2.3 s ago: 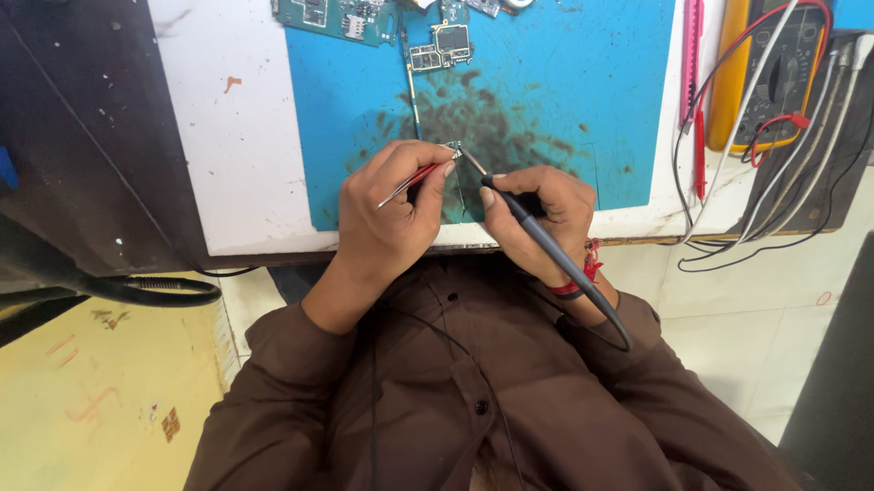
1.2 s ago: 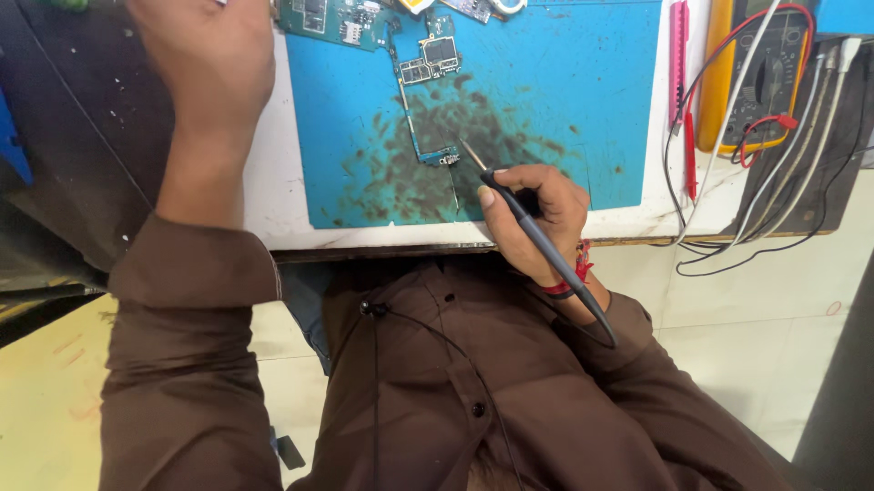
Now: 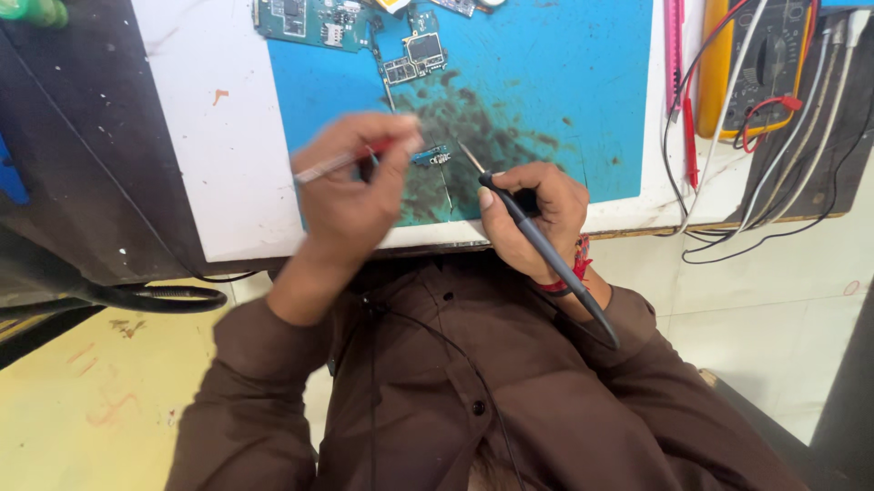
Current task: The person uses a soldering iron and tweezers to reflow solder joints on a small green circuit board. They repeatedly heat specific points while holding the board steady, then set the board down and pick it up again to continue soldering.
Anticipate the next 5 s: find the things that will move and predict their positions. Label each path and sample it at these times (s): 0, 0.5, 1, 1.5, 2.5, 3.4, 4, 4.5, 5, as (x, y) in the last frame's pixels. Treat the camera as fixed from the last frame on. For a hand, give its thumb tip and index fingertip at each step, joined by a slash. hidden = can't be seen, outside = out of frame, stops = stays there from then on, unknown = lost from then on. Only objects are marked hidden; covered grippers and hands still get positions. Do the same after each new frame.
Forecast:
red tweezers: (362, 153) (395, 176) stops
left hand: (405, 132)/(401, 122) (432, 160)/(426, 154) stops

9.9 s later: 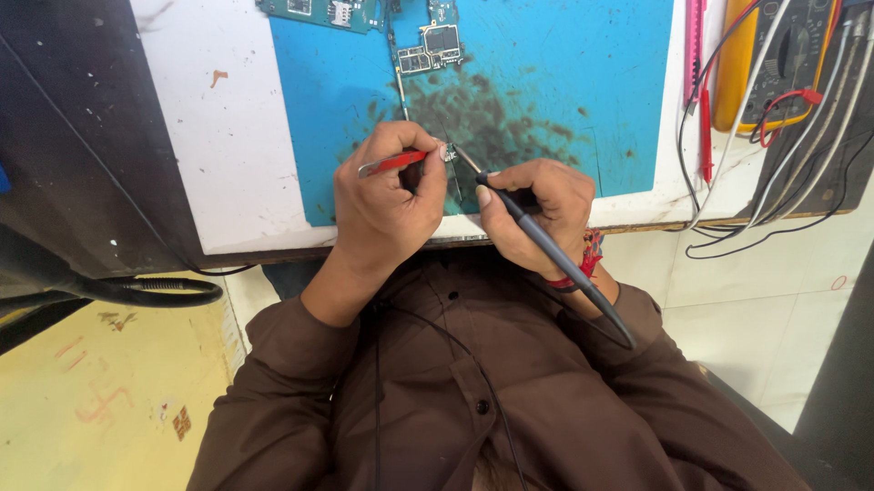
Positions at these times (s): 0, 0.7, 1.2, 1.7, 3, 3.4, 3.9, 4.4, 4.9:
grey soldering iron: (526, 221) (524, 225) (527, 223) (527, 225) (538, 193) (519, 212) stops
red tweezers: (400, 161) (401, 161) (400, 160) (401, 160) (380, 157) (388, 158) (395, 160) stops
green circuit board with long thin arm: (414, 59) (414, 60) (416, 60) (414, 63) (508, 68) (501, 60) stops
left hand: (439, 148)/(424, 145) (439, 147)/(426, 145) (439, 149)/(426, 147) (438, 149)/(427, 149) (420, 150)/(408, 136) (428, 141)/(418, 135) stops
right hand: (483, 190)/(497, 183) (484, 191)/(497, 184) (485, 192)/(498, 184) (487, 191)/(499, 184) (499, 166)/(533, 115) (478, 182)/(491, 167) stops

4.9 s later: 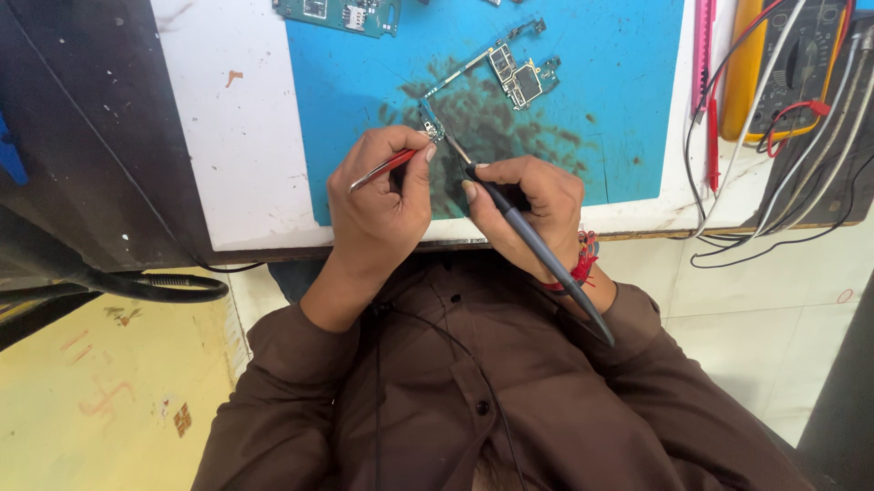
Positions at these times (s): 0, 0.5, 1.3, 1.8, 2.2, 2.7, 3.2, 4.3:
red tweezers: (392, 164) (392, 163) (393, 163) (390, 159) (381, 147) (374, 136) stops
left hand: (427, 146)/(418, 142) (427, 146)/(419, 141) (428, 146)/(420, 142) (426, 143)/(418, 138) (423, 134)/(416, 134) (419, 130)/(414, 128) stops

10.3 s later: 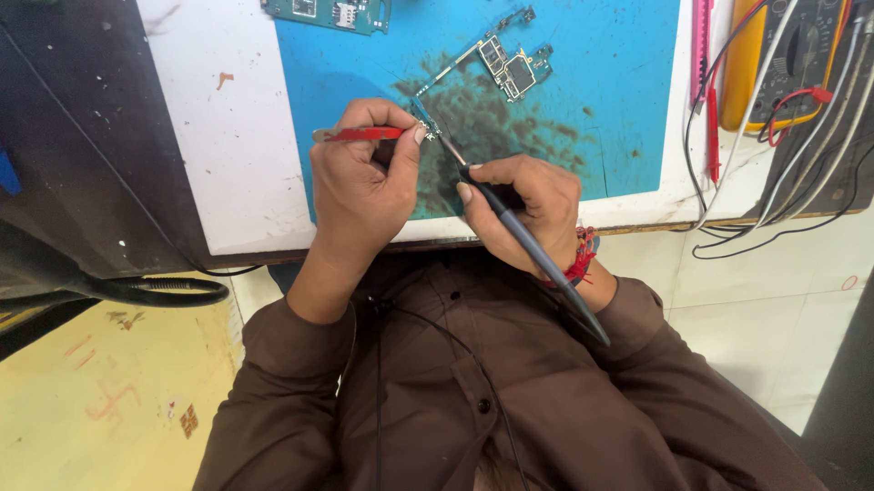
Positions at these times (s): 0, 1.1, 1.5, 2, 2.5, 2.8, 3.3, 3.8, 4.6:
grey soldering iron: (507, 217) (504, 219) (509, 215) (509, 216) (508, 217) (505, 221) (505, 221) (507, 218) (524, 214)
right hand: (466, 184)/(480, 172) (464, 186)/(480, 174) (466, 183)/(481, 170) (467, 184)/(482, 171) (466, 187)/(480, 173) (465, 187)/(480, 174) (465, 189)/(480, 175) (466, 187)/(480, 173) (475, 179)/(487, 146)

